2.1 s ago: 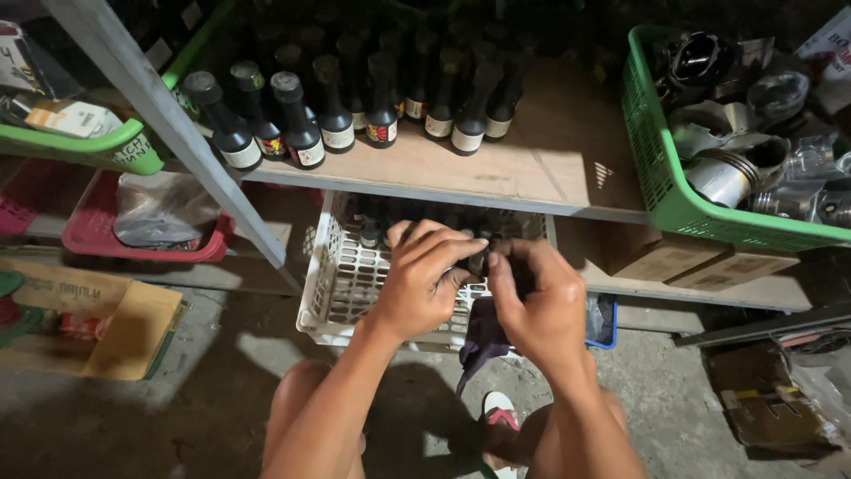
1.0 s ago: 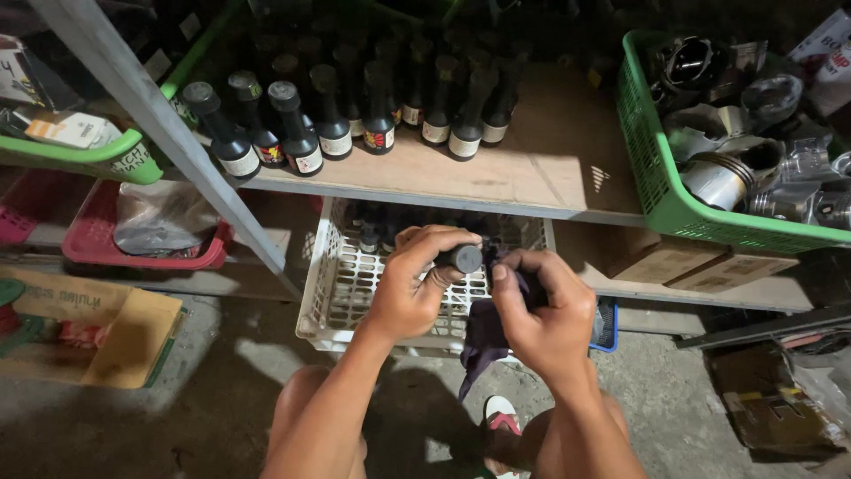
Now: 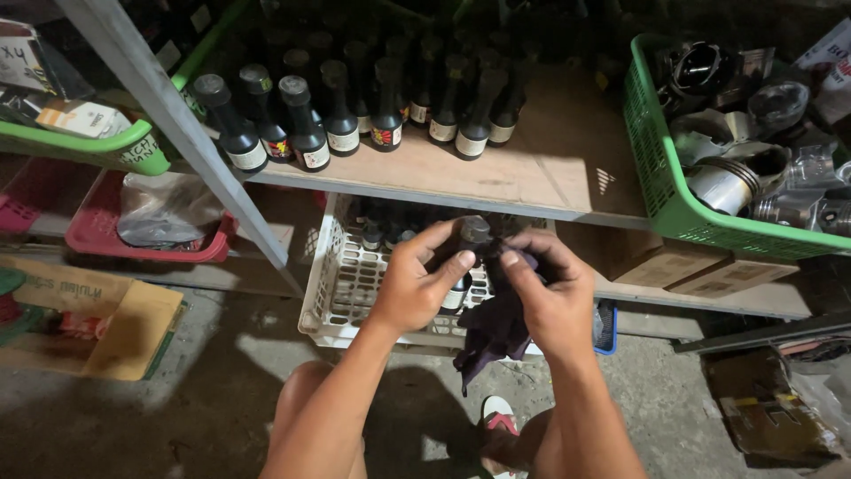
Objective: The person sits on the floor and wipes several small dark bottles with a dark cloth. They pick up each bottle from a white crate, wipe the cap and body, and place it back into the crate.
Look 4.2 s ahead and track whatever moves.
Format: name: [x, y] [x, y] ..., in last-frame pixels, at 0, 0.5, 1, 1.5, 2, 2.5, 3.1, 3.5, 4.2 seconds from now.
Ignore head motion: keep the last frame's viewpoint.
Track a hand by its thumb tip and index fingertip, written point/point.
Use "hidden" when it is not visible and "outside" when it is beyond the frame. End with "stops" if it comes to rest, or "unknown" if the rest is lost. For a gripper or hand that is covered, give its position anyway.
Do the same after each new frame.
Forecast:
small dark bottle with label: [464, 262] [473, 257] [474, 269] [475, 266] [477, 265] [454, 247] [461, 268] [434, 256] [450, 277]
dark purple cloth: [495, 326] [488, 330] [495, 325] [491, 330] [493, 330] [474, 336] [479, 338] [469, 354] [484, 285]
left hand: [472, 261]/[478, 229] [486, 269]/[484, 235] [487, 263]/[487, 223] [485, 260]/[479, 221] [486, 260]/[488, 225] [452, 232]/[456, 216] [454, 238]/[461, 242] [428, 214]/[441, 222] [471, 239]/[463, 265]
right hand: [502, 257]/[506, 248] [490, 253]/[495, 229] [509, 240]/[508, 238] [498, 244]/[501, 240] [499, 245]/[500, 240] [465, 258]/[469, 255] [472, 251]/[476, 239] [446, 271]/[444, 246] [504, 235]/[517, 206]

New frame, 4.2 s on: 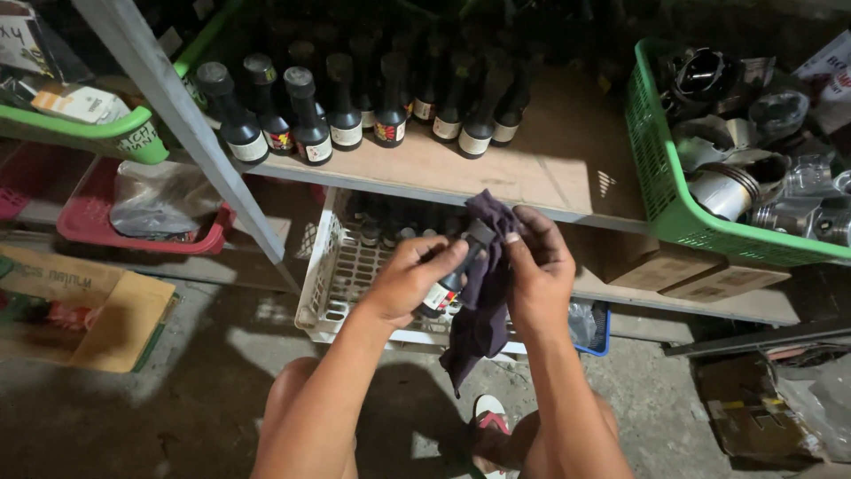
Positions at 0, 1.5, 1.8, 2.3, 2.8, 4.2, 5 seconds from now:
small dark bottle with label: [452, 277] [430, 234] [437, 239] [444, 269] [423, 231] [415, 220] [438, 219]
dark purple cloth: [484, 286] [432, 275] [438, 268] [465, 261] [423, 273] [431, 266] [448, 266]
left hand: [474, 240]/[465, 265] [416, 207]/[420, 220] [428, 209]/[436, 226] [453, 232]/[457, 225] [408, 205]/[420, 207] [413, 195]/[420, 178] [430, 204]/[434, 194]
right hand: [505, 237]/[519, 208] [421, 299]/[417, 254] [433, 278]/[432, 227] [458, 273]/[464, 211] [412, 304]/[411, 255] [442, 261]/[440, 245] [455, 265]/[447, 232]

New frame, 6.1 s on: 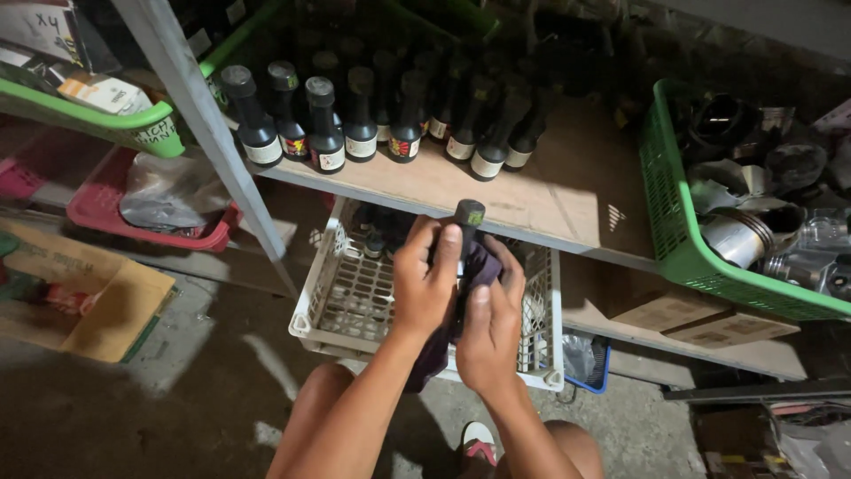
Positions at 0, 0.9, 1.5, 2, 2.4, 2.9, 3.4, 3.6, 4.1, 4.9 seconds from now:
small dark bottle with label: [461, 259] [446, 250] [443, 259] [455, 262] [469, 272] [451, 257] [450, 250] [445, 248] [437, 254] [446, 259]
dark purple cloth: [460, 299] [444, 306] [445, 314] [436, 334] [437, 338] [456, 297] [457, 279] [452, 277] [449, 284] [457, 285]
left hand: [456, 235]/[460, 240] [438, 222]/[455, 230] [423, 216]/[457, 229] [452, 227]/[465, 234] [481, 242]/[485, 245] [452, 223]/[457, 222] [444, 220]/[449, 222] [435, 217]/[445, 223] [424, 212]/[442, 226] [451, 223]/[453, 234]
right hand: [478, 289]/[464, 254] [479, 288]/[453, 253] [475, 289]/[453, 261] [440, 291]/[449, 265] [441, 302]/[458, 277] [446, 284]/[464, 288] [446, 291]/[445, 256] [450, 291]/[438, 268] [450, 294]/[433, 268] [460, 282]/[455, 239]

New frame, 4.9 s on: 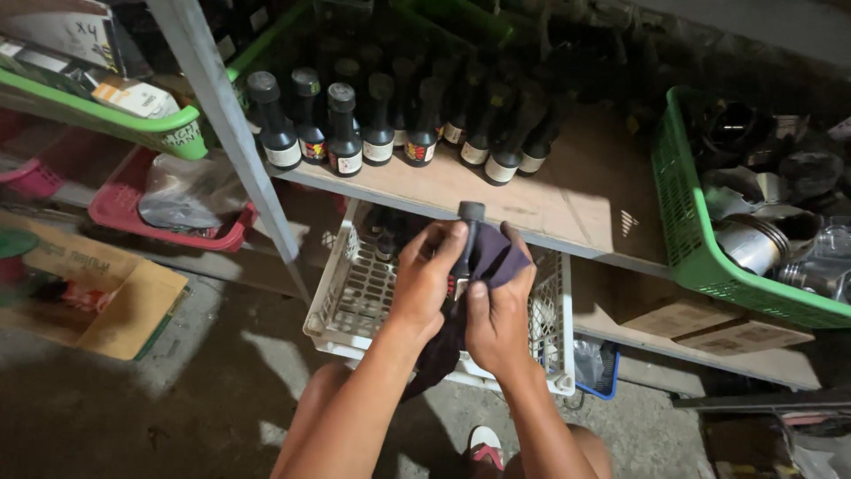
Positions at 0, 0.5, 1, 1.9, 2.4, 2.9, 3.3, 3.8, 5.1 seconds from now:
small dark bottle with label: [461, 261] [459, 254] [466, 257] [454, 256] [424, 241] [455, 241] [471, 253] [484, 277] [469, 280]
dark purple cloth: [472, 286] [467, 285] [469, 302] [455, 309] [443, 316] [468, 306] [479, 304] [490, 316] [496, 338]
left hand: [468, 225]/[468, 236] [449, 223]/[459, 228] [483, 238]/[478, 231] [439, 224]/[466, 227] [390, 214]/[410, 199] [460, 231]/[461, 218] [490, 250]/[479, 236] [518, 277]/[502, 254] [463, 287]/[468, 268]
right hand: [476, 283]/[471, 241] [467, 292]/[466, 250] [488, 284]/[474, 252] [476, 297]/[469, 260] [450, 315]/[447, 271] [516, 277]/[472, 258] [528, 275]/[489, 260] [532, 271]/[499, 257] [483, 285]/[483, 285]

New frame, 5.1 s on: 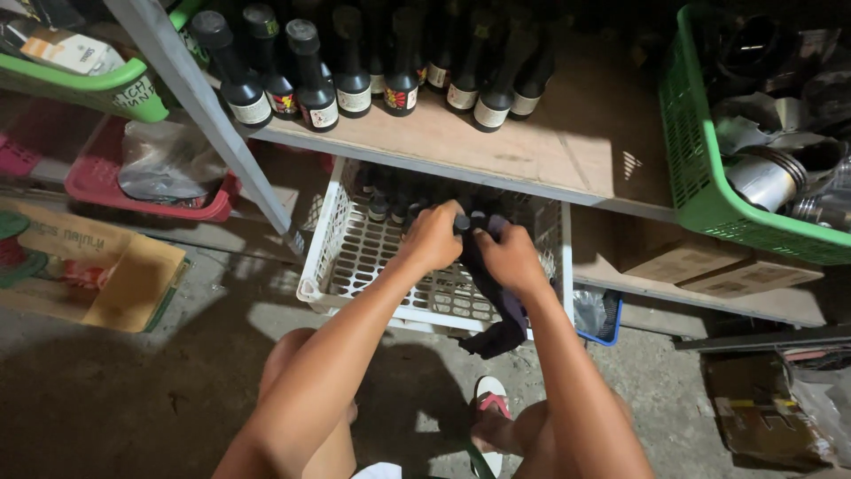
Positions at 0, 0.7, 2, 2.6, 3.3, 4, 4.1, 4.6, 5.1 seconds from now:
small dark bottle with label: [461, 232] [438, 209] hidden hidden hidden hidden hidden hidden hidden
dark purple cloth: [492, 290] [491, 285] [521, 262] [531, 262] [515, 284] [525, 278] [529, 274] [524, 275] [501, 276]
small dark bottle with label: [497, 90] [497, 90] [525, 78] [517, 200] [539, 224] [550, 221] [562, 223] [548, 228] [523, 192]
left hand: [456, 240]/[461, 220] [445, 229]/[436, 221] [533, 102]/[493, 73] [518, 246]/[501, 199] [519, 249]/[517, 211] [526, 264]/[512, 219] [532, 268]/[520, 234] [533, 265]/[512, 230] [504, 209]/[502, 230]
right hand: [476, 236]/[477, 236] [468, 229]/[476, 229] [545, 249]/[536, 211] [566, 211]/[560, 220] [527, 233]/[532, 255] [558, 230]/[554, 236] [564, 220]/[548, 219] [559, 215]/[525, 226] [482, 261]/[502, 225]

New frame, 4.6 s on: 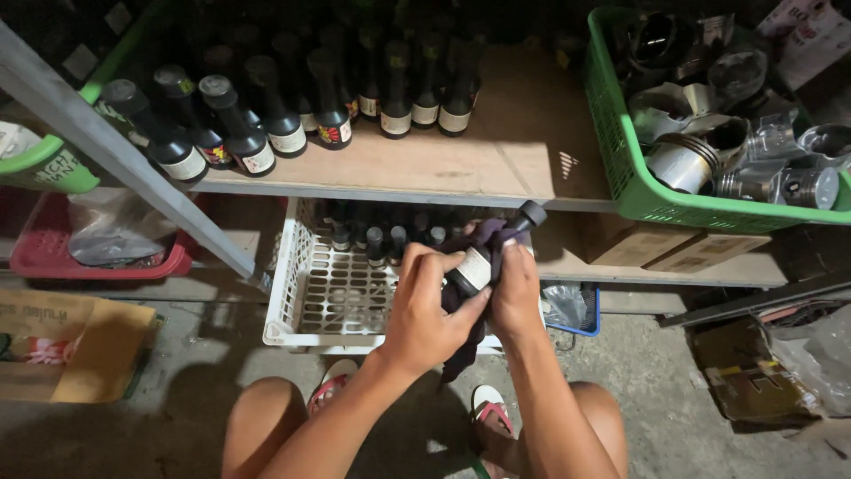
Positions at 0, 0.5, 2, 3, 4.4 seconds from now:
dark purple cloth: [481, 299] [464, 302] [472, 294] [464, 294] [459, 326]
small dark bottle with label: [488, 257] [466, 225] [456, 263] [428, 262] [452, 269]
left hand: [487, 289]/[462, 260] [448, 243]/[451, 262] [452, 291]/[453, 252] [444, 269]/[440, 260] [455, 277]/[452, 243]
right hand: [504, 238]/[476, 252] [443, 290]/[459, 252] [495, 257]/[487, 281] [514, 252]/[481, 254] [468, 267]/[469, 261]

